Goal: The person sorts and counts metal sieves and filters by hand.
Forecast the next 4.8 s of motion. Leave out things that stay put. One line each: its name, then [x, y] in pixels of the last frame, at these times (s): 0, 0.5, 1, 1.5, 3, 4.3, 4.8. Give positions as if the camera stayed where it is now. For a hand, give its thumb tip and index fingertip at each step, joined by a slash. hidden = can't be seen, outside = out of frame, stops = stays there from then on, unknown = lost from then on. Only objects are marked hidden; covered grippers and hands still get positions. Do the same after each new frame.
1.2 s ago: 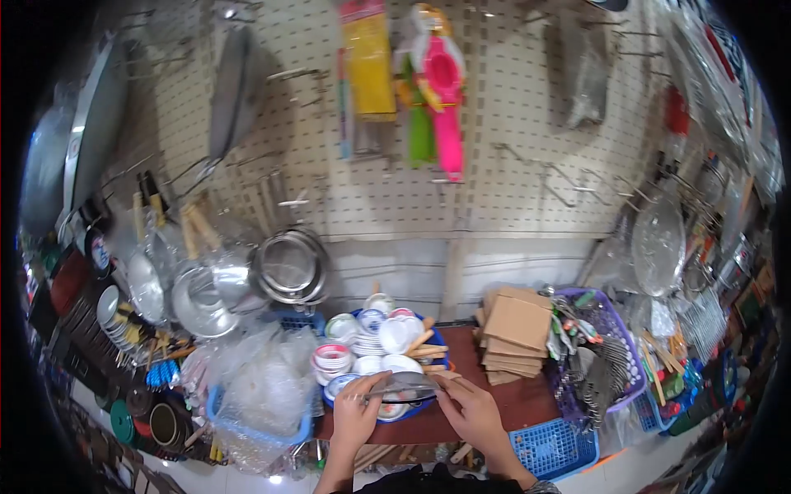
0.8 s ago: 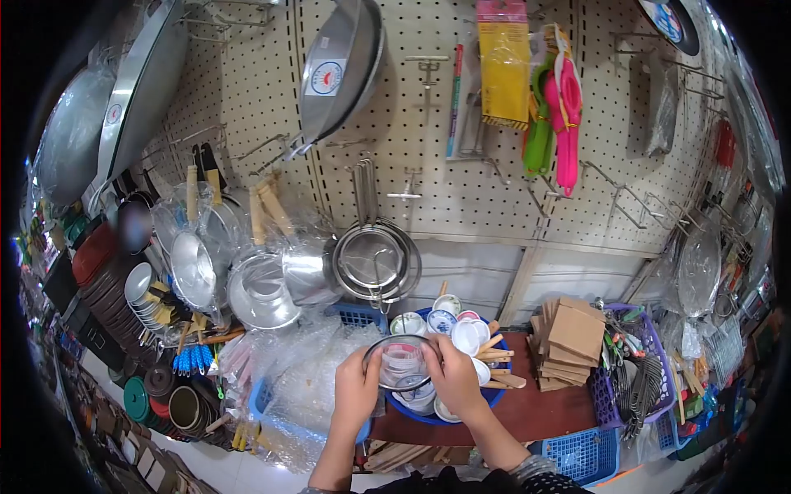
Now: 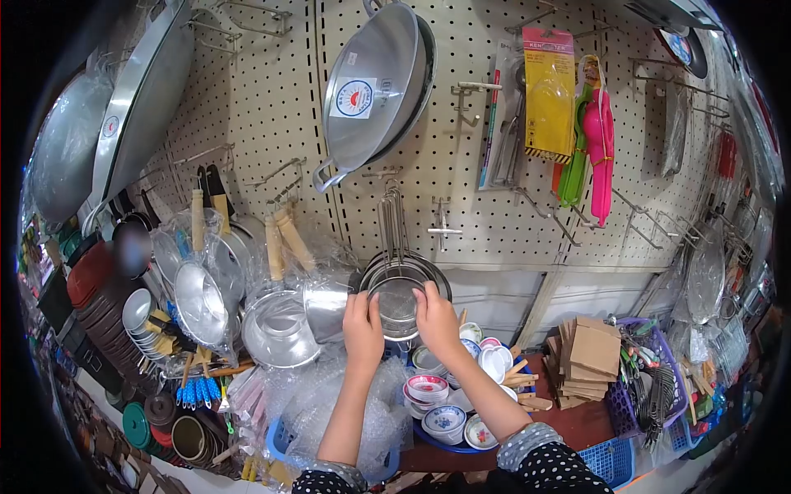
small round metal mesh sieve: hidden hidden hidden hidden [650, 341] [674, 334] [679, 356]
left hand: [376, 298]/[371, 295] [379, 287]/[371, 275] [378, 288]/[368, 268] [462, 371]/[461, 360] [640, 347]/[640, 343] [667, 333]/[667, 327] [675, 352]/[665, 356]
right hand: [416, 291]/[423, 292] [418, 286]/[426, 259] [413, 283]/[428, 251] [500, 362]/[505, 345] [652, 345]/[647, 340] [676, 344]/[679, 333] [685, 354]/[683, 362]

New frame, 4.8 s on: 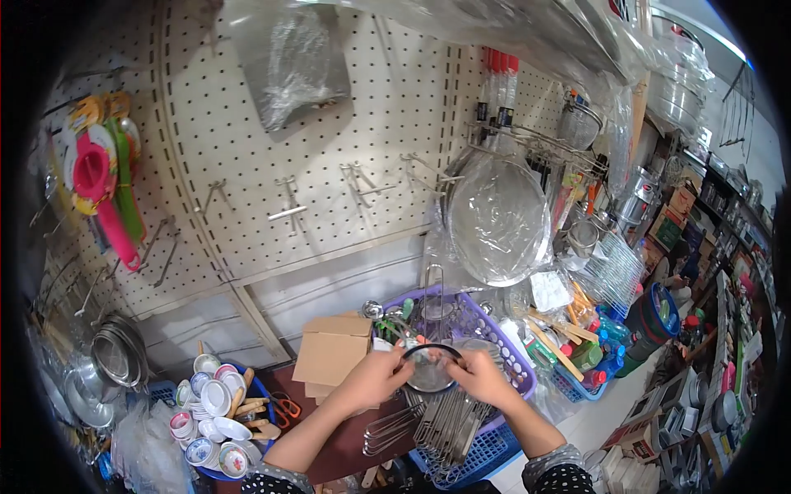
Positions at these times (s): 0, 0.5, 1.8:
small round metal mesh sieve: [431, 368] [327, 463] [99, 370]
left hand: [413, 368]/[401, 372] [308, 463]/[307, 459] [87, 368]/[92, 370]
right hand: [444, 364]/[452, 371] [334, 461]/[340, 466] [102, 363]/[105, 352]

